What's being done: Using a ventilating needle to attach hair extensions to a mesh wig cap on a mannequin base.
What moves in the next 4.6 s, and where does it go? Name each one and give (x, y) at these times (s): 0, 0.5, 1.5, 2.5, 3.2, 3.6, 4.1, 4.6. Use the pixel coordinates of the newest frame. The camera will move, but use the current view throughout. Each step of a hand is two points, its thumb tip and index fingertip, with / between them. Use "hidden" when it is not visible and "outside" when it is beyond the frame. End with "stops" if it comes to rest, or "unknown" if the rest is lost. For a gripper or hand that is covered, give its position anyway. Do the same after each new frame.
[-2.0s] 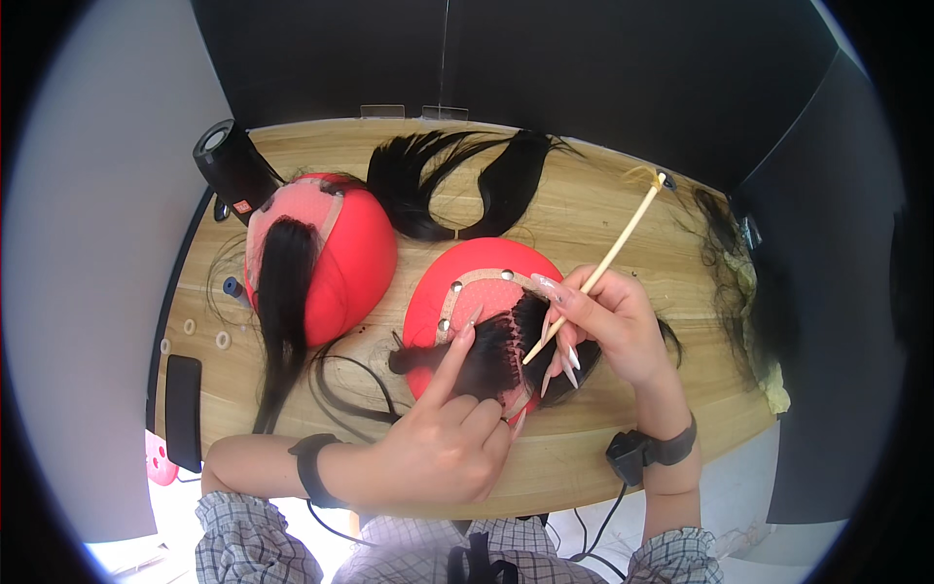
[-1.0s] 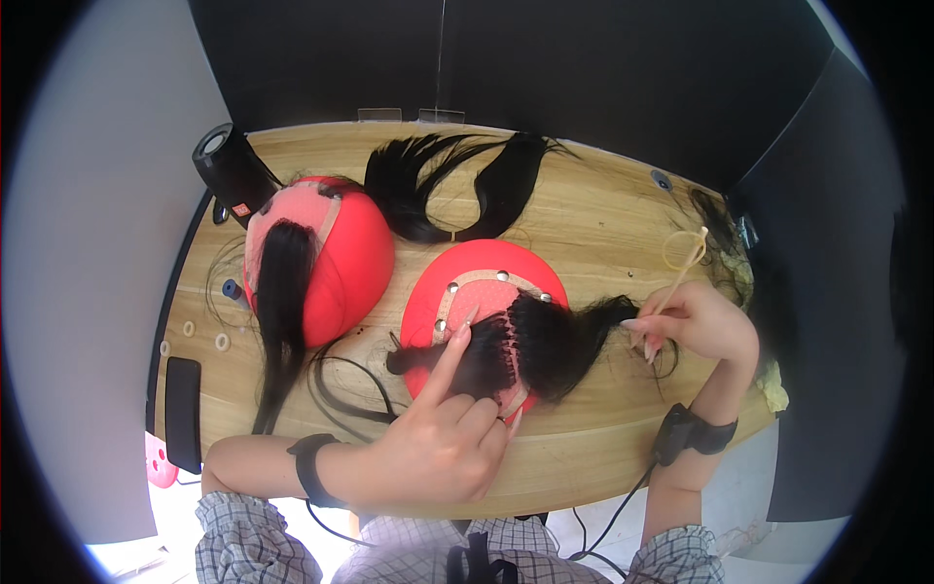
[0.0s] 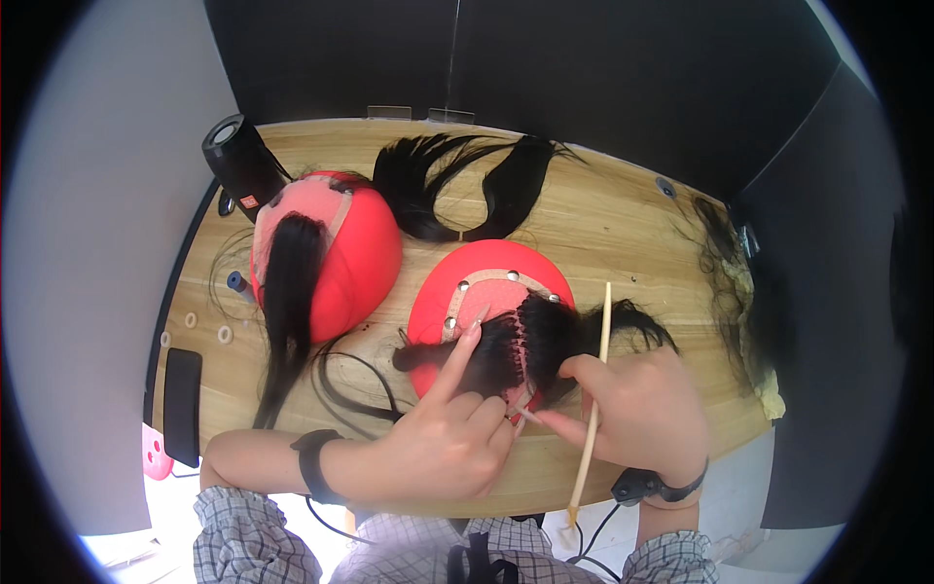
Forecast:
wooden ventilating needle: (594, 407) (601, 372) (591, 347) (782, 305) (615, 282) (611, 282) stops
black hair on mesh wig cap: (559, 336) (557, 332) (557, 323) (533, 317) stops
left hand: (492, 437)/(479, 428) (496, 437)/(484, 423) (497, 464)/(462, 475) (524, 447)/(497, 446) (539, 463)/(508, 473) stops
right hand: (548, 414)/(591, 393) (596, 376)/(583, 362) (584, 353)/(584, 348) (755, 257)/(699, 270) (559, 299)/(556, 310) (560, 291)/(561, 308) (552, 293)/(554, 304) (549, 294)/(552, 308)

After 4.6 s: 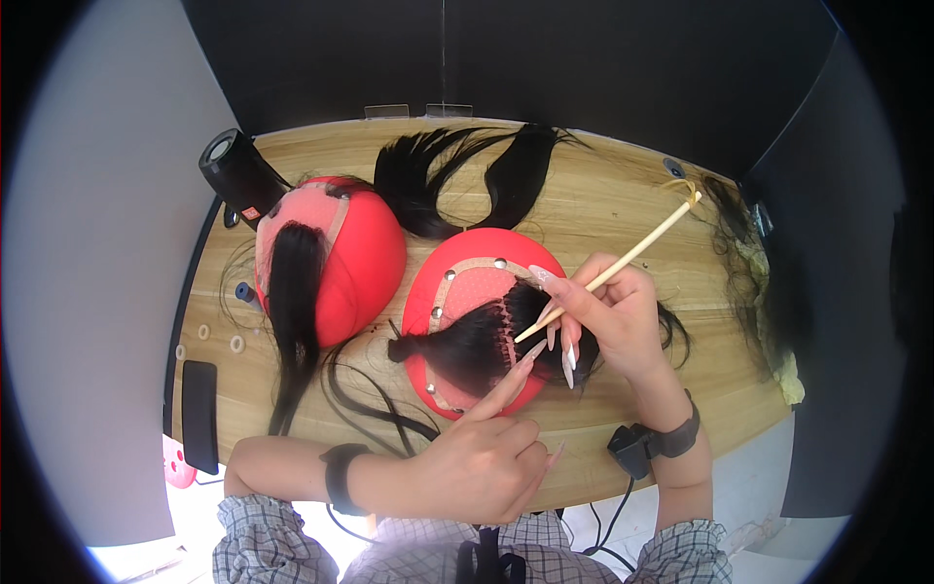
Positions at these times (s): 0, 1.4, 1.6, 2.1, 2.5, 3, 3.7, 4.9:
wooden ventilating needle: (609, 270) (604, 272) (603, 272) (609, 271) (614, 269) (624, 267) (651, 275) (598, 278)
black hair on mesh wig cap: (534, 312) (534, 312) (534, 312) (534, 312) (534, 312) (546, 324) (565, 327) (538, 331)
left hand: (546, 456)/(511, 472) (496, 411)/(473, 432) (496, 414)/(478, 432) (491, 397)/(485, 409) (494, 379)/(493, 388) (494, 381)/(496, 387) (492, 378)/(486, 387) (497, 377)/(481, 395)
right hand: (552, 287)/(556, 301) (557, 284)/(556, 300) (556, 287)/(553, 303) (563, 281)/(567, 301) (571, 291)/(571, 303) (588, 289)/(585, 307) (616, 319)/(630, 334) (559, 293)/(556, 316)

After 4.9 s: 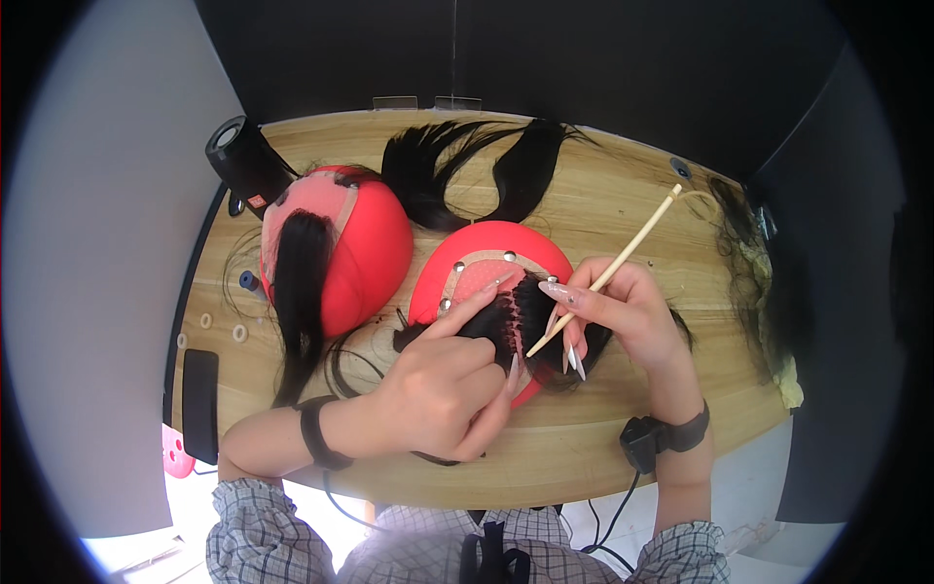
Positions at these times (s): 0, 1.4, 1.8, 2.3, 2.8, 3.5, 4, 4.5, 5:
wooden ventilating needle: (606, 273) (648, 226) (630, 230) (629, 234) (736, 228) (788, 259) (646, 287) (635, 306) (641, 299)
black hair on mesh wig cap: (547, 323) (564, 304) (566, 297) (569, 304) (545, 309) stops
right hand: (566, 287)/(563, 310) (605, 238)/(601, 249) (605, 222)/(586, 238) (622, 219)/(613, 249) (733, 212)/(713, 239) (754, 217)/(727, 222) (577, 272)/(566, 304) (586, 280)/(553, 339) (598, 274)/(566, 335)

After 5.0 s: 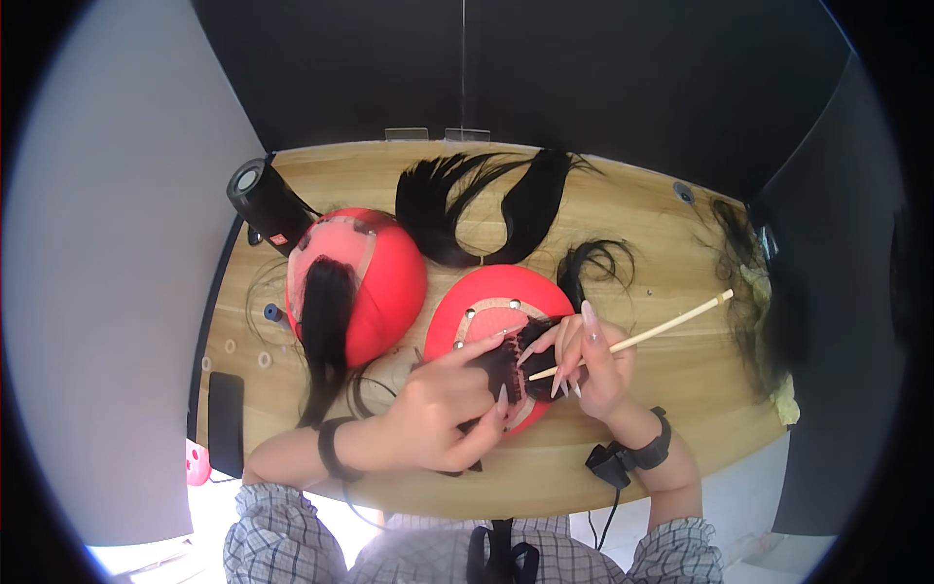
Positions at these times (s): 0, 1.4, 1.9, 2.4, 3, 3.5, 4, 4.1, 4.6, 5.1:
wooden ventilating needle: (632, 340) (633, 340) (631, 344) (672, 322) (751, 248) (649, 325) (614, 300) (613, 300) (618, 310) (622, 310)
left hand: (495, 402)/(482, 417) (487, 376)/(476, 395) (508, 437)/(482, 445) (496, 430)/(477, 433) (424, 352)/(413, 371) (501, 428)/(486, 430) (486, 408)/(454, 422) (486, 406)/(454, 421) stops
right hand: (593, 319)/(564, 369) (584, 330)/(546, 306) (570, 328)/(549, 349) (646, 300)/(625, 310) (733, 217)/(723, 197) (604, 330)/(608, 339) (564, 321)/(570, 331) (565, 318)/(571, 331) (559, 335)/(560, 345) (562, 331)/(563, 342)

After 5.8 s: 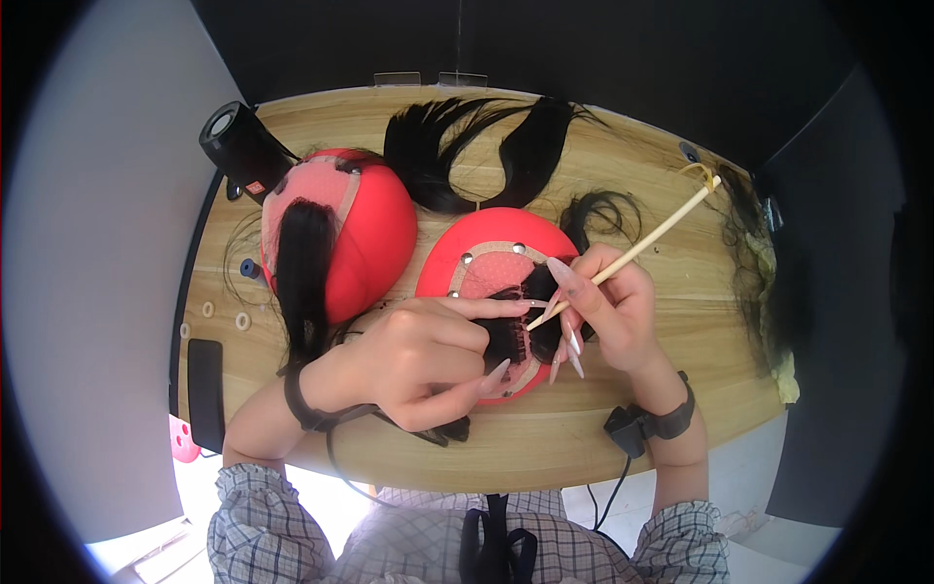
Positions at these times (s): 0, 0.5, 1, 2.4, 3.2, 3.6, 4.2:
wooden ventilating needle: (625, 257) (625, 262) (732, 243) (620, 269) (582, 346) (464, 375) (462, 411)
thin lock of black hair: (341, 334) (341, 334) (413, 348) (420, 324) (402, 274) (389, 228) (397, 299)
left hand: (479, 368)/(452, 385) (472, 338)/(448, 352) (452, 242)/(448, 291) (459, 187)/(479, 194) (413, 129)/(428, 182) (379, 21)/(408, 98) (453, 85)/(418, 120)
right hand: (566, 280)/(565, 294) (568, 273)/(551, 277) (708, 199)/(673, 196) (543, 220)/(530, 207) (483, 302)/(512, 270) (390, 383)/(448, 344) (383, 396)/(443, 372)

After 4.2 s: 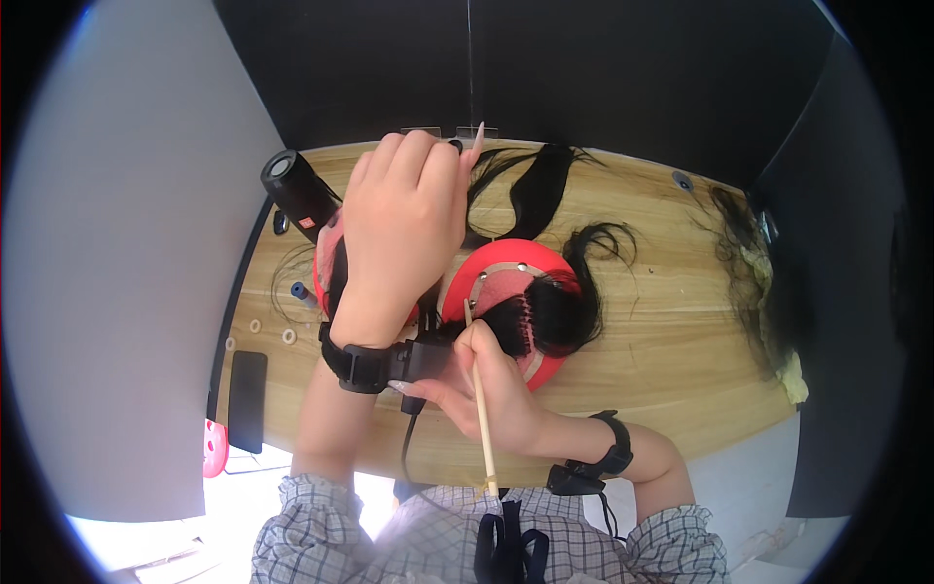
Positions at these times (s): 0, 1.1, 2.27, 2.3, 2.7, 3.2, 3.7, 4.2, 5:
wooden ventilating needle: (480, 397) (561, 318) (563, 328) (561, 329) (550, 334) (571, 343) (565, 322) (646, 319) (635, 299)
thin lock of black hair: (430, 304) (478, 231) (522, 266) (523, 266) (523, 275) (508, 270) (525, 280) (498, 259) (466, 277)
left hand: (467, 149)/(444, 173) (515, 264)/(493, 292) (509, 246)/(525, 277) (510, 248)/(524, 277) (513, 259)/(534, 270) (494, 251)/(526, 253) (523, 259)/(542, 263) (510, 279)/(517, 288) (499, 359)/(490, 367)
right hand: (416, 386)/(465, 364) (527, 281)/(522, 235) (532, 297)/(528, 246) (532, 297)/(527, 247) (526, 294)/(524, 256) (537, 311)/(531, 245) (534, 288)/(539, 269) (587, 287)/(586, 245) (578, 286)/(559, 325)

